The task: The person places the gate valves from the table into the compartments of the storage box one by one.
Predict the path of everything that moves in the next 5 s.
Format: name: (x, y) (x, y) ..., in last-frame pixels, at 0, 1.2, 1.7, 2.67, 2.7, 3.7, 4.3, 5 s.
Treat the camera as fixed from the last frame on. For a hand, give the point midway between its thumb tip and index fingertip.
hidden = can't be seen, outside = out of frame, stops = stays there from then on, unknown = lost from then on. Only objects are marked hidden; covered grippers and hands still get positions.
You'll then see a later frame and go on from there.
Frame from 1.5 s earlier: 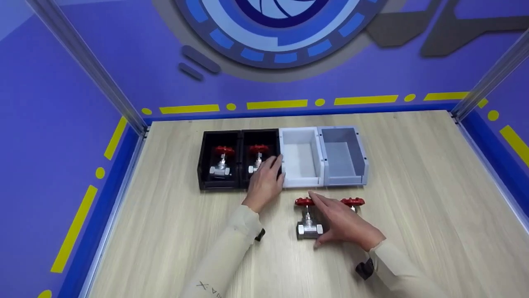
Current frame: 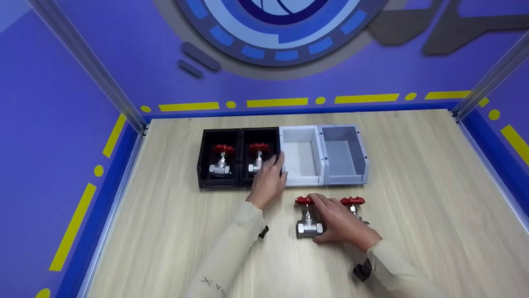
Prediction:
silver gate valve with red handwheel: (309, 219) (309, 214) (308, 208) (307, 194) (307, 194) (306, 186) (304, 181) (305, 174)
right hand: (314, 219) (315, 214) (315, 207) (314, 195) (313, 195) (312, 186) (310, 181) (311, 176)

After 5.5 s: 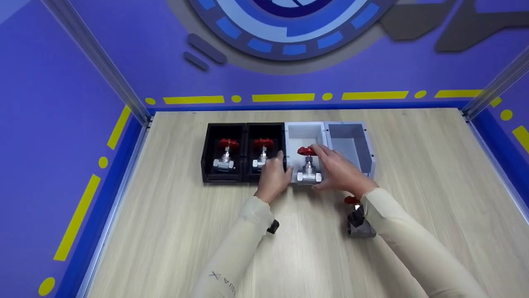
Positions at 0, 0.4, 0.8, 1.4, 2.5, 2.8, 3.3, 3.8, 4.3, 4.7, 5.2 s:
silver gate valve with red handwheel: (308, 168) (307, 166) (306, 163) (306, 160) (305, 157) (305, 156) (305, 155) (304, 154) stops
right hand: (314, 169) (313, 167) (312, 165) (312, 162) (310, 159) unknown

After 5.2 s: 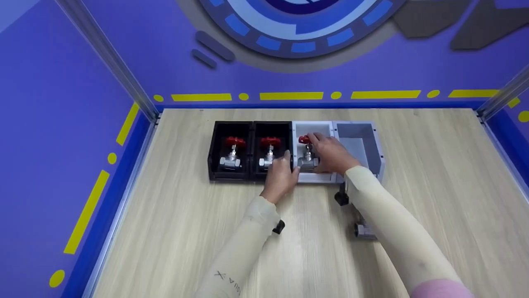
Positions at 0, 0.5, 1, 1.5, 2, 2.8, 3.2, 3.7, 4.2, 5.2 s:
left hand: (297, 161) (297, 161) (297, 162) (297, 163) (297, 162) (297, 161) (297, 162) (297, 162) (297, 161) (313, 156)
right hand: (313, 156) (315, 156) (316, 156) (318, 153) (317, 152) (313, 152) (312, 153) (319, 154) (329, 158) (347, 168)

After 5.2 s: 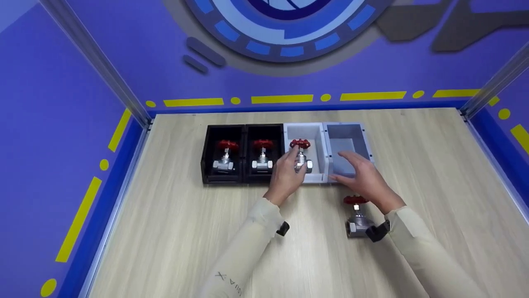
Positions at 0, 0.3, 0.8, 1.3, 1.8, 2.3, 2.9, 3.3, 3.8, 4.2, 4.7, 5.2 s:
left hand: (305, 157) (310, 159) (315, 162) (323, 165) (325, 163) (331, 163) stops
right hand: (338, 168) (342, 173) (349, 183) (355, 194) (355, 205) (363, 214) (364, 218) (363, 218) stops

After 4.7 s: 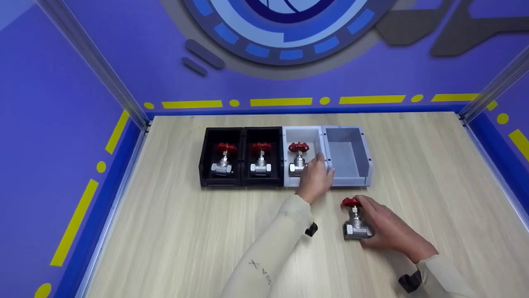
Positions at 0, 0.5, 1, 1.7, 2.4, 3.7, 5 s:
silver gate valve with red handwheel: (355, 221) (355, 220) (355, 217) (356, 208) (354, 197) (353, 179) (352, 170)
right hand: (362, 219) (361, 218) (362, 217) (362, 207) (361, 197) (359, 179) (358, 172)

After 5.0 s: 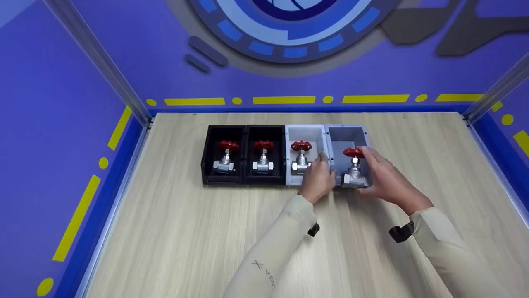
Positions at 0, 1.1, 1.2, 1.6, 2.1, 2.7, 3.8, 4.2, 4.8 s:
silver gate valve with red handwheel: (355, 170) (353, 163) (353, 163) (353, 162) (352, 159) (350, 158) (344, 157) stops
right hand: (360, 172) (357, 165) (357, 164) (358, 164) (358, 160) (356, 159) (349, 158) stops

